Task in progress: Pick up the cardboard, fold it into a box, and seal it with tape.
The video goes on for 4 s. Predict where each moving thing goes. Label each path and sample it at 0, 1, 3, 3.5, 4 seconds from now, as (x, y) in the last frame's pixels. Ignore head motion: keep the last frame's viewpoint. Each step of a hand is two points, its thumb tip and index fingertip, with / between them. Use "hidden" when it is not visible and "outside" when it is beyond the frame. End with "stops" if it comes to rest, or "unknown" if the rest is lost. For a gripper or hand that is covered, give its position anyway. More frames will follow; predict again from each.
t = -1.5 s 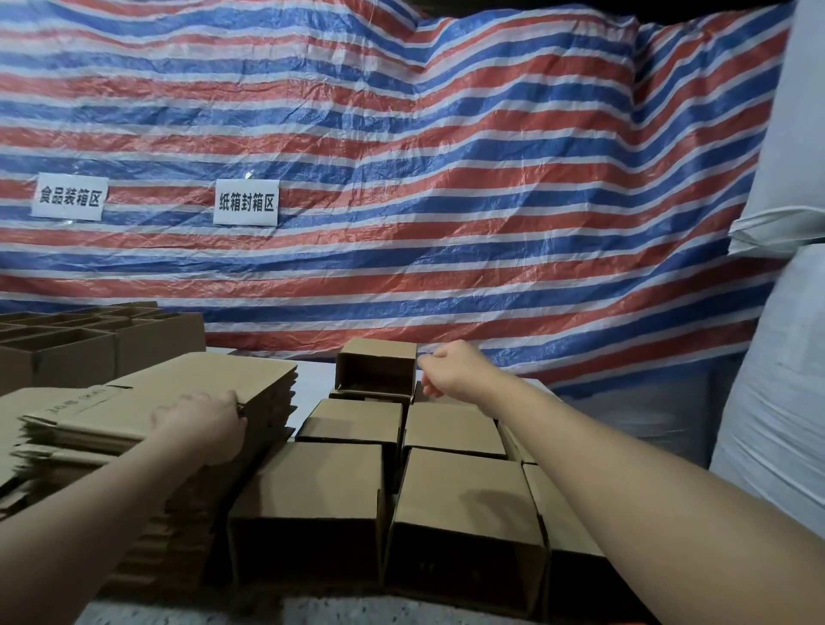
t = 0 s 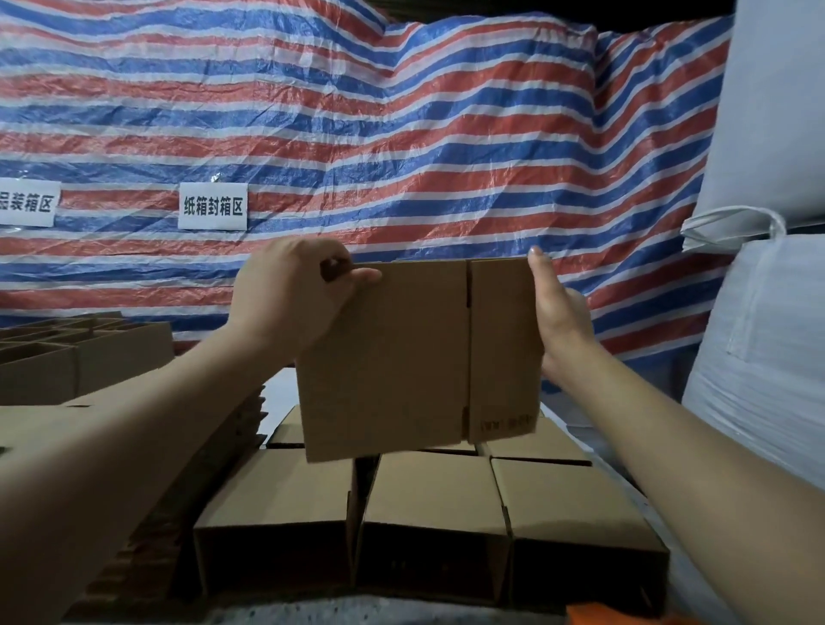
brown cardboard box: (419, 357) (424, 599) hidden (463, 619) (461, 619)
left hand: (375, 264)/(350, 261) (344, 464)/(333, 446) unknown
right hand: (536, 244)/(514, 280) (531, 465)/(518, 510) unknown

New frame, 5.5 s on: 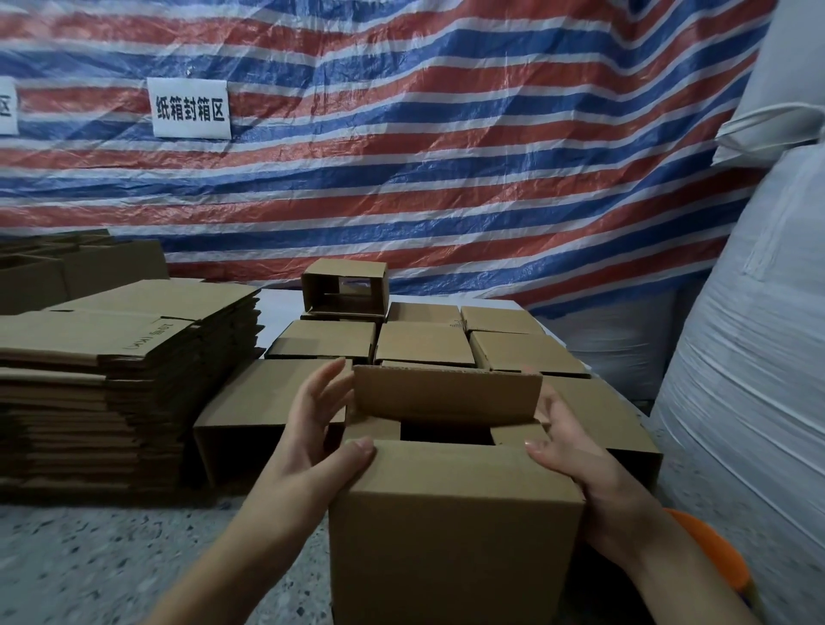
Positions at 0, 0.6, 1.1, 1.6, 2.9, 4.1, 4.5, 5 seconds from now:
brown cardboard box: (451, 509) (453, 516) (455, 519) (451, 530) (456, 512) stops
orange and blue tape dispenser: (703, 557) (703, 557) (703, 557) (656, 570) (491, 389) (534, 392) (499, 397) (469, 407)
left hand: (373, 442)/(349, 358) (370, 436)/(399, 438) (534, 499)/(508, 394) (527, 500)/(513, 400) (371, 319)/(429, 369) (357, 375)/(362, 377) (349, 363)/(355, 403) (336, 409)/(348, 443)
right hand: (520, 444)/(512, 370) (511, 452)/(512, 448) (523, 443)/(507, 438) (593, 492)/(648, 522) (448, 320)/(478, 357) (462, 336)/(501, 369) (451, 357)/(503, 373) (424, 372)/(478, 381)

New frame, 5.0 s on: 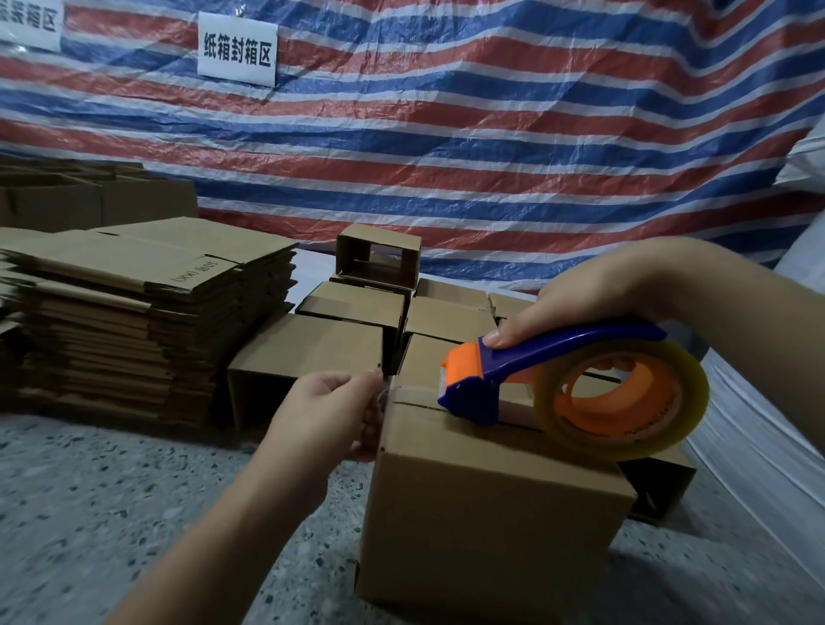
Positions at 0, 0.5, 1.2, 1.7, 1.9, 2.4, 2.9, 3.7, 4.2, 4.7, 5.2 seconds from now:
brown cardboard box: (492, 496) (492, 496) (490, 497) (494, 502) (493, 502) (499, 503) (500, 505) (504, 510) (477, 503) stops
orange and blue tape dispenser: (586, 384) (576, 384) (574, 385) (573, 384) (573, 383) (645, 394) (677, 413) (747, 450) (722, 461) (779, 467) (667, 537)
left hand: (380, 372)/(388, 408) (374, 387)/(383, 423) (383, 385)/(394, 440) (418, 429)/(394, 355) (431, 421)/(414, 350) (424, 423)/(426, 357) (569, 458)/(506, 358) (571, 472)/(504, 425) (670, 521)/(616, 395) (659, 521)/(611, 403) (659, 520)/(633, 418)
right hand: (487, 346)/(531, 366) (474, 346)/(524, 364) (470, 346)/(521, 364) (471, 347)/(518, 365) (472, 345)/(518, 361) (551, 360)/(600, 374) (594, 383)/(635, 390) (669, 411)/(719, 433) (660, 421)/(694, 441) (707, 428)/(763, 467) (617, 511)/(679, 520)

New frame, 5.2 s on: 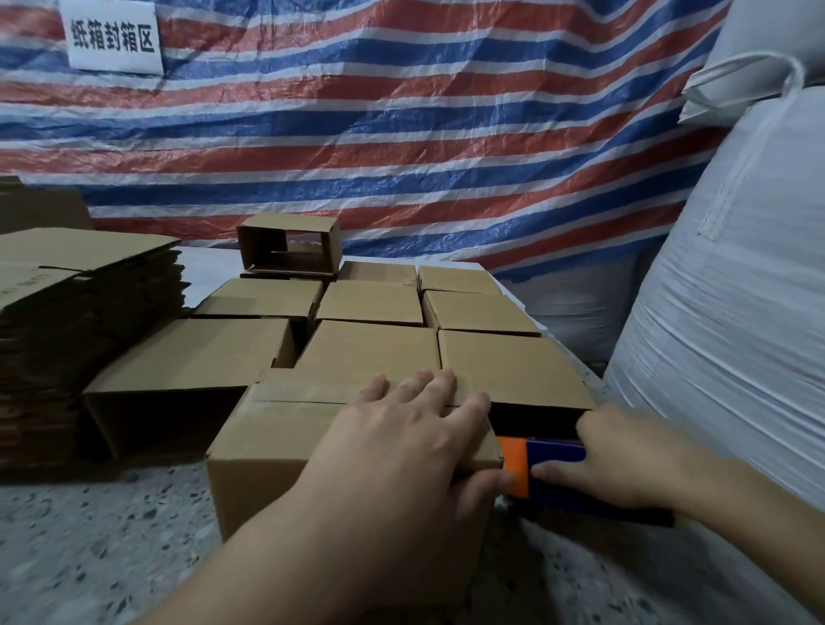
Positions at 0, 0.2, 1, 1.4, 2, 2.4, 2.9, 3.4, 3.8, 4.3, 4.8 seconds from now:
brown cardboard box: (351, 487) (347, 488) (346, 487) (356, 483) (357, 509) (346, 524) (343, 438) (341, 208) (292, 240) (267, 268) (258, 260)
orange and blue tape dispenser: (586, 477) (563, 478) (585, 487) stops
left hand: (514, 474)/(503, 372) (514, 479)/(500, 369) (518, 471)/(496, 360) (499, 425)/(486, 316) (225, 417)/(246, 383) (256, 428)/(264, 468) (159, 412)/(188, 360) (289, 158)/(281, 172) (248, 194)/(248, 209) (203, 238)/(209, 249) (184, 179)/(175, 183)
right hand: (523, 465)/(583, 461) (509, 473)/(564, 473) (467, 365)/(439, 383) (499, 353)/(451, 381) (477, 398)/(441, 447) (426, 411)/(427, 467) (443, 363)/(439, 434) (403, 184)/(391, 201) (342, 213)/(333, 230) (313, 246)/(319, 254) (323, 215)/(330, 234)

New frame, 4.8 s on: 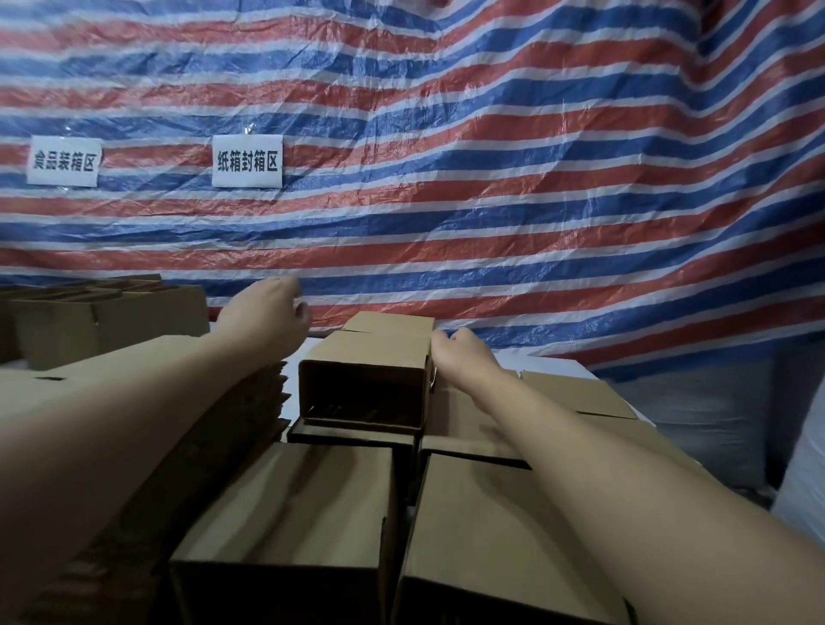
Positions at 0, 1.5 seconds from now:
brown cardboard box: (97, 371) (221, 258)
left hand: (305, 296)/(295, 299) (221, 228)/(232, 204)
right hand: (439, 330)/(442, 349) (379, 239)/(430, 246)

